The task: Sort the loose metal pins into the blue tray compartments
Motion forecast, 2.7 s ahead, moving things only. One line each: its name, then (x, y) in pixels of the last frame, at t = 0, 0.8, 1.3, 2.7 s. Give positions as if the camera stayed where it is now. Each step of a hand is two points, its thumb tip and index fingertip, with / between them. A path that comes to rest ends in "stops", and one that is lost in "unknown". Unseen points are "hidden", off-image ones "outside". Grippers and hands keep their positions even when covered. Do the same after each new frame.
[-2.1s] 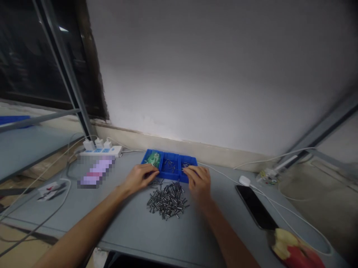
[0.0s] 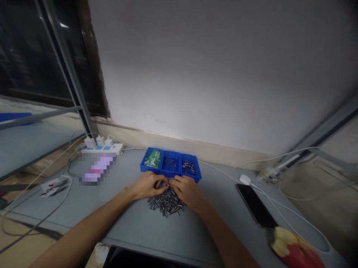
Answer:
small metal pin: hidden (169, 184) (169, 182) (178, 175)
left hand: (166, 187)/(167, 186) (167, 186)/(166, 186) (165, 184)/(167, 184) (163, 174)/(165, 175)
right hand: (171, 184)/(170, 187) (170, 183)/(171, 188) (169, 184)/(169, 183) (181, 174)/(177, 175)

